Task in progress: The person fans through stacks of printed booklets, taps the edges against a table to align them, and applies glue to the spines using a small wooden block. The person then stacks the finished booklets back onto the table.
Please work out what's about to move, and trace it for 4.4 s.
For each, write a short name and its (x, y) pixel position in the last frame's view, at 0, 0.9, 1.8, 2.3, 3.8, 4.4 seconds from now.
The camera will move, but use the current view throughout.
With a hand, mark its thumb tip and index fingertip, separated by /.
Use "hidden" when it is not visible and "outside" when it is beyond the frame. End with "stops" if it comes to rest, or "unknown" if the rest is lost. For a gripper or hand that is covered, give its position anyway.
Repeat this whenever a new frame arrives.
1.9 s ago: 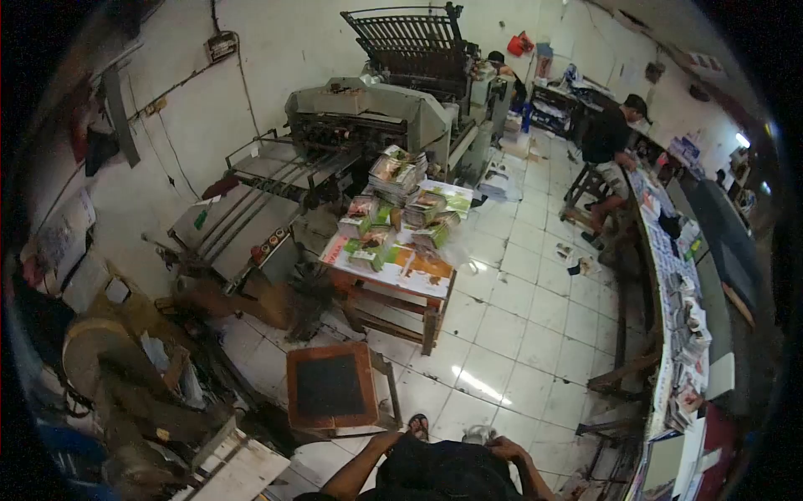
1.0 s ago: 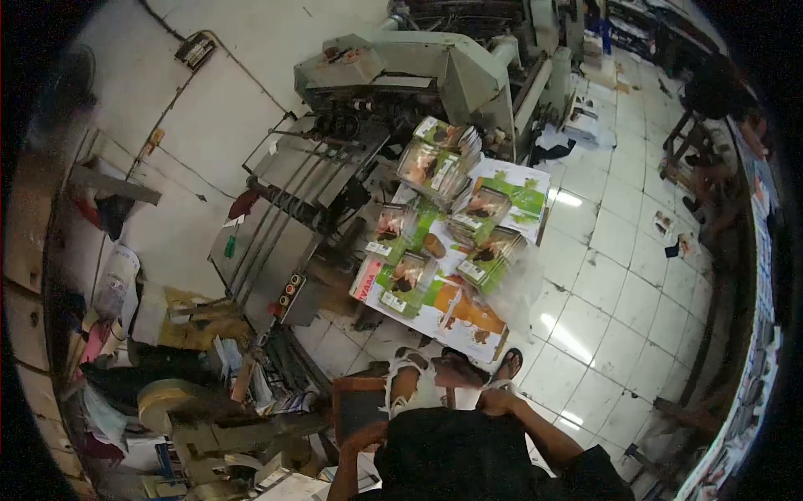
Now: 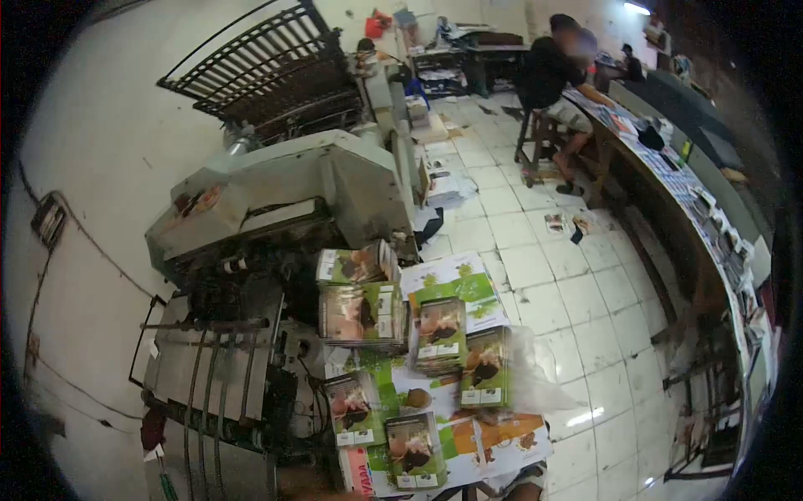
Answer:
right hand: (463, 496)/(465, 494) (474, 496)/(476, 490) (434, 458)/(447, 428) (425, 456)/(433, 435) (446, 467)/(446, 444) (441, 457)/(448, 435)

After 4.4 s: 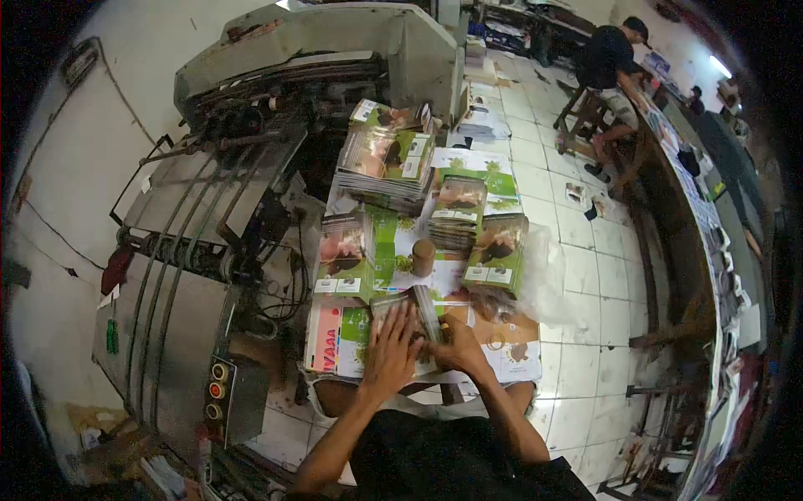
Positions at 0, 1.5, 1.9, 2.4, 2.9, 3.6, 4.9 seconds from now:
stack of green printed booklets: (408, 326) (411, 335) (413, 328) (411, 332) (409, 334) (409, 320) (433, 353)
small cylindrical wooden block: (423, 258) (414, 280) (442, 376) (431, 287) (427, 258) stops
left hand: (420, 338)/(411, 305) (412, 343)/(402, 313) (410, 337)/(396, 305) (409, 339)/(397, 304) (409, 336)/(376, 306) (401, 347)/(375, 322) (445, 362)/(441, 316)
right hand: (425, 341)/(439, 318) (406, 247)/(415, 272) (452, 350)/(456, 374) (436, 255)/(439, 276) (433, 265)/(451, 244) (419, 345)/(437, 316) (457, 356)/(460, 330)

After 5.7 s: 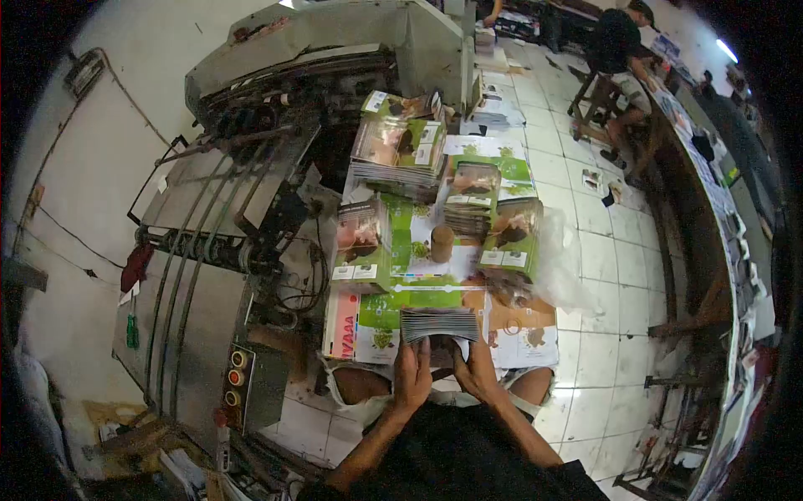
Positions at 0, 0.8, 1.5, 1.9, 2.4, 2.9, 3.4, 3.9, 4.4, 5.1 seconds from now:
stack of green printed booklets: (438, 329) (411, 319) (448, 310) (402, 293) (400, 297) (395, 286) (387, 275) (374, 254) (364, 219) (364, 219)
stack of green printed booklets: (360, 245) (360, 245) (378, 266) (368, 244) (368, 242) (368, 240) hidden hidden hidden hidden
stack of green printed booklets: (512, 240) (512, 240) (512, 240) (512, 240) (512, 240) (512, 240) (512, 240) (512, 240) (512, 240) (496, 260)
left hand: (425, 341)/(416, 324) (392, 330)/(391, 329) (376, 281)/(353, 275) (361, 266)/(359, 247) (394, 244)/(392, 246) (370, 270)/(361, 252) (370, 243)/(368, 233) (363, 280)/(358, 270) (315, 273)/(315, 264) (429, 323)/(423, 305)
right hand: (456, 349)/(464, 308) (412, 326)/(418, 306) (450, 309)/(449, 297) (403, 290)/(407, 285) (398, 290)/(400, 282) (411, 299)/(429, 245) (419, 307)/(391, 246) (423, 284)/(417, 275) (520, 238)/(545, 230) (506, 273)/(520, 257)

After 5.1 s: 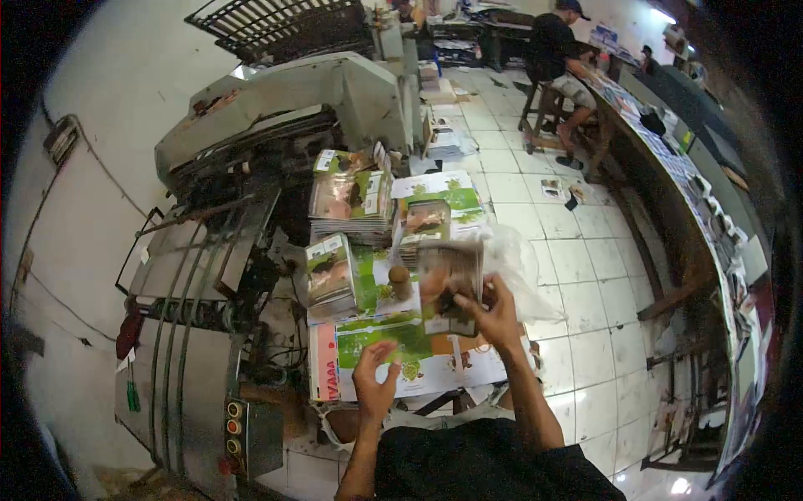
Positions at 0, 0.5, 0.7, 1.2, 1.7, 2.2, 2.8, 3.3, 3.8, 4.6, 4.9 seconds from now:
stack of green printed booklets: (450, 287) (420, 355) (413, 348) (386, 344) (395, 347) (395, 348) (394, 350) (394, 352) (392, 347) (389, 342) (397, 345)
small cylindrical wooden block: (400, 282) (400, 282) (400, 282) (400, 282) (400, 282) (426, 330) (391, 289) (394, 347) (425, 372) (454, 310) (454, 310)
left hand: (397, 354)/(389, 339) (395, 363)/(385, 341) (390, 369)/(382, 355) (379, 349)/(381, 349) (416, 372)/(390, 330) (417, 376)/(383, 329) (417, 377)/(386, 331) (396, 360)/(385, 333) (398, 358)/(386, 330) (394, 378)/(367, 356) (395, 382)/(366, 358)
right hand: (460, 297)/(470, 280) (431, 367)/(435, 329) (431, 364)/(430, 345) (425, 359)/(427, 339) (416, 347)/(427, 323) (428, 316)/(434, 334) (380, 261)/(388, 285) (375, 317)/(383, 322) (413, 356)/(426, 373) (400, 371)/(421, 337) (409, 359)/(419, 333)

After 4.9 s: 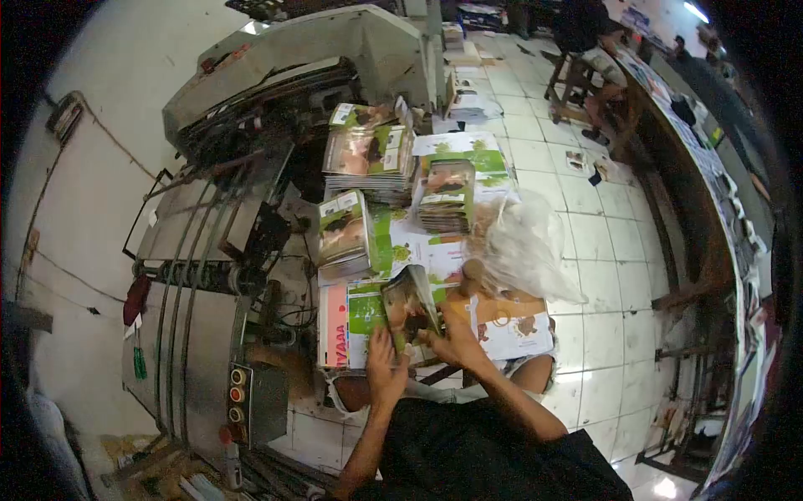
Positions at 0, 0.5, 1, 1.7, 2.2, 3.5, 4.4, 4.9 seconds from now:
stack of green printed booklets: (412, 312) (402, 325) (404, 340) (366, 276) (361, 257) (348, 233) (354, 290) (375, 304)
left hand: (406, 352)/(378, 324) (381, 334)/(370, 317) (389, 357)/(381, 330) (351, 281)/(350, 272) (343, 219)/(341, 214) (322, 211)/(330, 221) (357, 318)/(328, 278) (339, 322)/(342, 302)
right hand: (423, 328)/(436, 301) (431, 332)/(441, 292) (441, 333)/(441, 310) (376, 270)/(379, 260) (364, 247)/(369, 244) (363, 200)/(385, 191) (388, 309)/(391, 254) (408, 280)/(399, 272)

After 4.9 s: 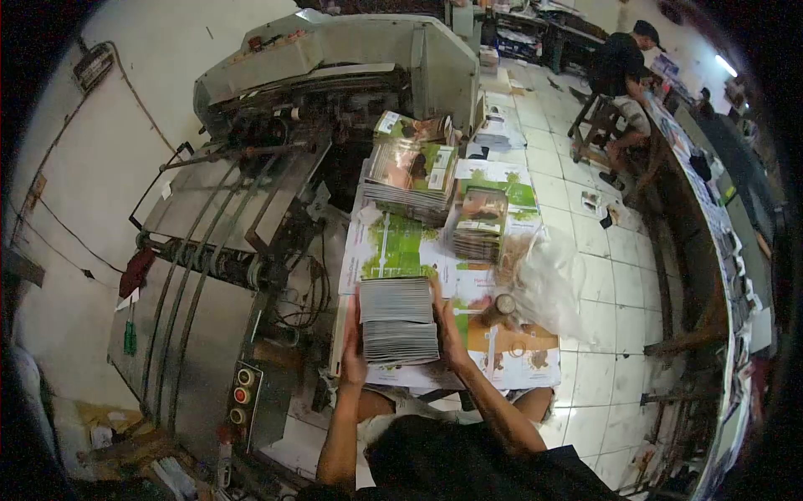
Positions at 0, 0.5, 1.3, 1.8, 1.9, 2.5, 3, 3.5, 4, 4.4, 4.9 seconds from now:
stack of green printed booklets: (398, 321) (399, 327) (382, 320) (390, 329) (392, 325) (382, 328) (530, 240) (521, 175) (514, 167) stops
left hand: (359, 334)/(362, 313) (358, 341)/(367, 321) (376, 347)/(365, 328) (395, 363)/(380, 335) (394, 369)/(380, 339) (390, 364)/(381, 336) (431, 306)/(415, 278) (428, 301)/(408, 273) (430, 301)/(411, 272) (428, 302)/(409, 274) (421, 254)/(415, 259)
right hand: (437, 302)/(425, 292) (443, 301)/(434, 280) (423, 347)/(426, 289) (428, 354)/(429, 301) (425, 359)/(434, 299) (426, 363)/(428, 304) (555, 228)/(543, 222) (535, 158)/(526, 161) (525, 152)/(528, 158) (529, 157)/(519, 160) (531, 152)/(528, 171)

